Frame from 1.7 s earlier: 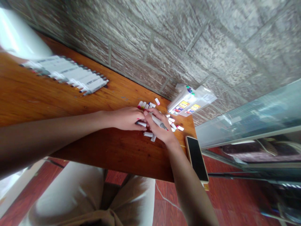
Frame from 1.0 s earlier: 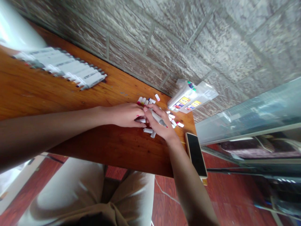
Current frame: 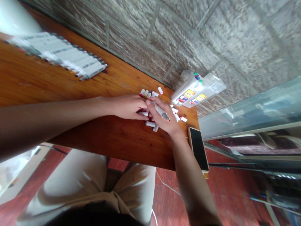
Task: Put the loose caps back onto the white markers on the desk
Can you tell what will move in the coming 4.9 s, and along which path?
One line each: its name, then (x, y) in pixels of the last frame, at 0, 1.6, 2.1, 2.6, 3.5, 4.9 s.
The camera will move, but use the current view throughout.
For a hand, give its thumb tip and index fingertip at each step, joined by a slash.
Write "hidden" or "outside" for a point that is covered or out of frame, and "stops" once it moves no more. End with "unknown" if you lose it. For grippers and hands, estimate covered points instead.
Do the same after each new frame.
right hand: (147, 102)/(145, 103) (146, 103)/(146, 106) (146, 104)/(145, 107) (145, 104)/(147, 114) (147, 104)/(145, 108) (147, 102)/(143, 104)

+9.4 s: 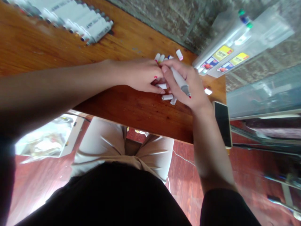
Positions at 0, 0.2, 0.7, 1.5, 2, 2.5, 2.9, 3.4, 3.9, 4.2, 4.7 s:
white marker with red tip: (180, 81) (180, 85) (179, 83) (198, 77) (191, 76) (192, 73) (190, 73) (189, 74) (180, 79) (183, 79) (183, 77)
left hand: (163, 92)/(162, 89) (162, 95)/(162, 90) (163, 93)/(161, 88) (164, 91)/(157, 87) (165, 91)/(156, 88) (165, 91)/(155, 87) (165, 90)/(155, 87) (164, 90)/(159, 88) (162, 93)/(162, 88) (164, 91)/(161, 89) (163, 91)/(159, 90)
right hand: (163, 69)/(159, 72) (162, 71)/(158, 75) (164, 69)/(160, 74) (189, 42)/(172, 59) (177, 53)/(178, 60) (180, 51)/(176, 59) (176, 53)/(174, 62) (171, 57)/(168, 66) (164, 68)/(163, 75) (166, 63)/(163, 69) (166, 60)/(164, 71)

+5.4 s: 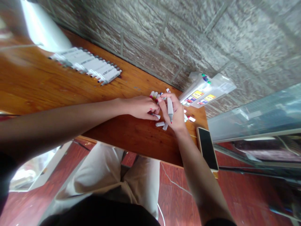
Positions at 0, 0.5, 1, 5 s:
right hand: (159, 99)/(160, 98) (160, 99)/(160, 100) (160, 100)/(159, 100) (157, 106)/(159, 112)

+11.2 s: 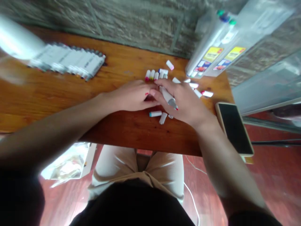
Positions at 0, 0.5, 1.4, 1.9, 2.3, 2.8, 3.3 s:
white marker with red tip: hidden (173, 84) (163, 78) (176, 61) (181, 61) (196, 56) (197, 64)
left hand: (160, 103)/(154, 100) (159, 87)/(152, 93) (162, 78)/(154, 86) (164, 77)/(153, 92) (162, 73)/(154, 82) (168, 79)/(166, 79) (174, 83)/(166, 88)

